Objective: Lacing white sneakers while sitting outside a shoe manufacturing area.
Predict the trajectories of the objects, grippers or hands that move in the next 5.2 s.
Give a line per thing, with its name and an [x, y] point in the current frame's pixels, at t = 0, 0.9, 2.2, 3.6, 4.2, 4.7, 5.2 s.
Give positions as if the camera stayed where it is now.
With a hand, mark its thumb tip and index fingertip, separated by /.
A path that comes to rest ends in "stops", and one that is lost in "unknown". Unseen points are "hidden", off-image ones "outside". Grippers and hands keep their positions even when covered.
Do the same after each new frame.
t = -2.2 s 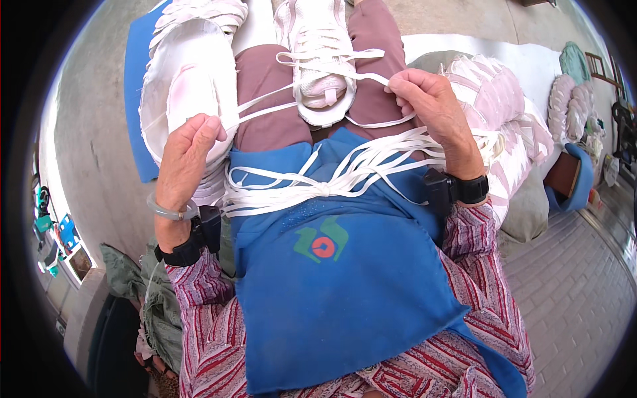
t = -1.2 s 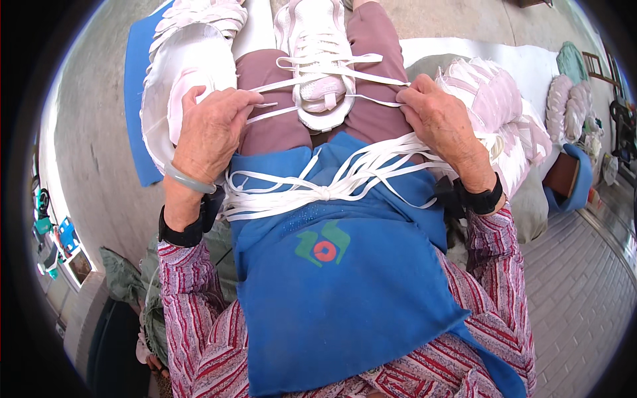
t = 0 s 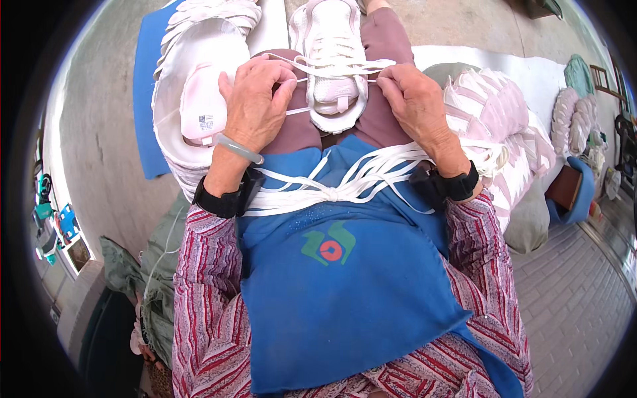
white and pink sneaker upper: [333, 65] [329, 64] [336, 58] [341, 55] [343, 53] [322, 63] [212, 73]
flat white shoelace: [334, 68] [334, 67] [340, 63] [337, 62] [335, 62] [297, 47] hidden
left hand: [292, 83]/[290, 84] [298, 80]/[295, 83] [311, 84]/[307, 79] [323, 109]/[320, 103] [357, 124]/[342, 111] [292, 108]/[292, 107] [150, 110]/[157, 106]
right hand: [382, 82]/[385, 78] [368, 78]/[378, 77] [368, 91]/[370, 83] [378, 72]/[374, 59] [382, 27]/[380, 23] [351, 50]/[339, 39] [331, 66]/[353, 39]

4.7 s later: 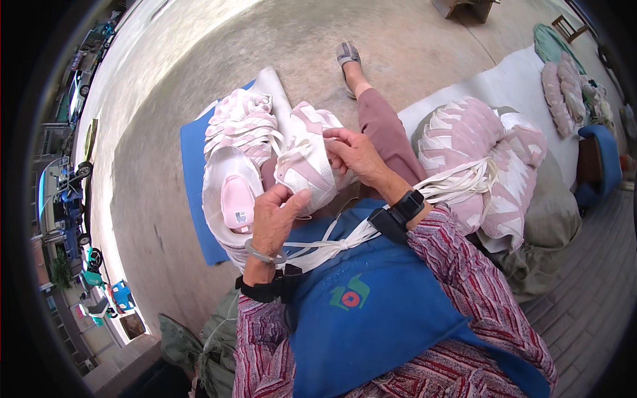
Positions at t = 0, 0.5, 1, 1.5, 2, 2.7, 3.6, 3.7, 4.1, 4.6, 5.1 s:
white and pink sneaker upper: [311, 159] [245, 179] stops
flat white shoelace: hidden hidden hidden hidden hidden hidden [360, 215] [362, 209] [367, 202] [358, 225] [365, 199]
knotted bundle of white shoelaces: [348, 241] [348, 241] [348, 241] [348, 241] [348, 241] [348, 241] [360, 228] [359, 224] [357, 215] [355, 232] [360, 230]
left hand: [299, 194]/[302, 194] [205, 206]/[209, 203] [306, 167]/[308, 138] [311, 177]/[311, 164] [334, 193]/[332, 163] [299, 176]/[299, 163] [360, 226]/[360, 215] [363, 225]/[363, 217] [345, 223]/[341, 210] [342, 242]/[338, 232] [347, 237]/[346, 231]
right hand: [332, 141]/[324, 135] [325, 157]/[333, 131] [335, 156]/[320, 139] [332, 172]/[319, 159] [345, 163]/[344, 149] [348, 152]/[345, 143] [371, 212]/[368, 211] [377, 201]/[373, 201] [382, 197]/[378, 196] [369, 211]/[361, 204] [393, 170]/[390, 167]

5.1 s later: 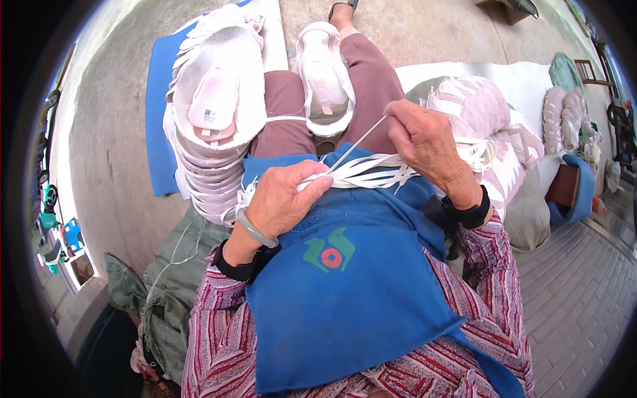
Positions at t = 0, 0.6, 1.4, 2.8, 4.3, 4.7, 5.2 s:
flat white shoelace: [358, 142] [494, 127] [292, 107] [322, 55] [325, 59] [329, 64] [328, 63]
knotted bundle of white shoelaces: [343, 176] [349, 185] [334, 195] stops
left hand: [329, 181]/[326, 174] [291, 213]/[289, 207] [116, 120]/[133, 105] [281, 148]/[285, 157] [280, 135]/[300, 153] [234, 182]/[231, 181] [287, 128]/[276, 120]
right hand: [400, 119]/[397, 115] [599, 94]/[603, 105] [379, 133]/[369, 122] [395, 81]/[399, 60] [371, 130]/[368, 121] [391, 100]/[391, 96] [371, 98]/[373, 95]

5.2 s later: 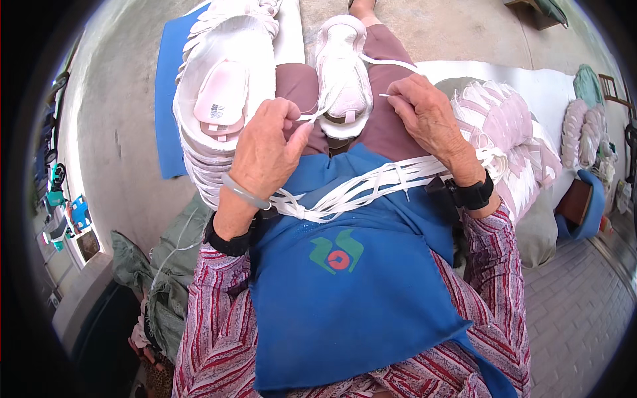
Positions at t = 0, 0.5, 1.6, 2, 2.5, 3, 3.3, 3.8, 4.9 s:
left hand: [300, 126]/[289, 118] [238, 131]/[237, 123] [281, 120]/[281, 114] [330, 86]/[325, 69] [295, 58]/[292, 61] [315, 59]/[312, 60] [324, 71]/[313, 71] [332, 68]/[318, 67] [335, 63]/[330, 60]
right hand: [393, 99]/[395, 96] [366, 90]/[365, 86] [357, 59]/[358, 59] [363, 59]/[364, 59] [355, 55]/[355, 50] [367, 58]/[366, 55] [357, 60]/[356, 56] [356, 59]/[357, 57] [348, 59]/[354, 61]

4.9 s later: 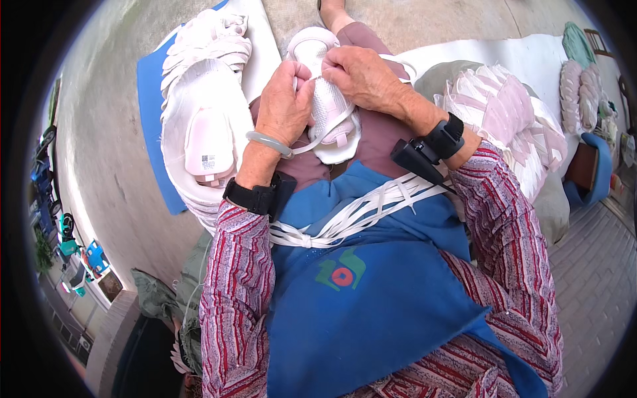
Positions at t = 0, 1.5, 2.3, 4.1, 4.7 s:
white and pink sneaker upper: [325, 96] [320, 90] [320, 90] [323, 91] [313, 122]
flat white shoelace: [317, 80] [312, 109] [312, 91] [199, 126] [281, 135]
left hand: [314, 80]/[308, 78] [279, 104]/[280, 103] [283, 134]/[278, 121] unknown
right hand: [327, 73]/[333, 73] [296, 105]/[293, 98] [290, 131]/[281, 127] [350, 103]/[349, 91] [296, 143]/[284, 118]

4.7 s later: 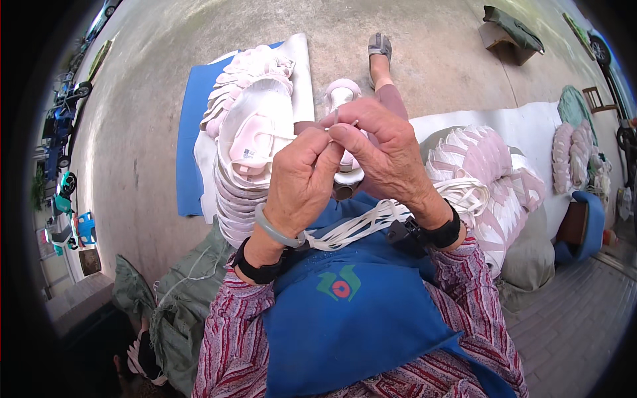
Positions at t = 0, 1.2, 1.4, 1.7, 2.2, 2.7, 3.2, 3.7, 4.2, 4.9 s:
flat white shoelace: [323, 129] [345, 117] stops
left hand: [341, 140]/[344, 142] [324, 120]/[322, 114] [327, 125]/[323, 128] [325, 118]/[321, 118] [322, 136]/[321, 137] [318, 128]/[315, 130] [322, 126]/[319, 130] stops
right hand: [334, 131]/[327, 120] [362, 116]/[358, 112] [359, 122]/[359, 118] [364, 114]/[364, 108] [373, 125]/[372, 121] [366, 123]/[368, 123] stops

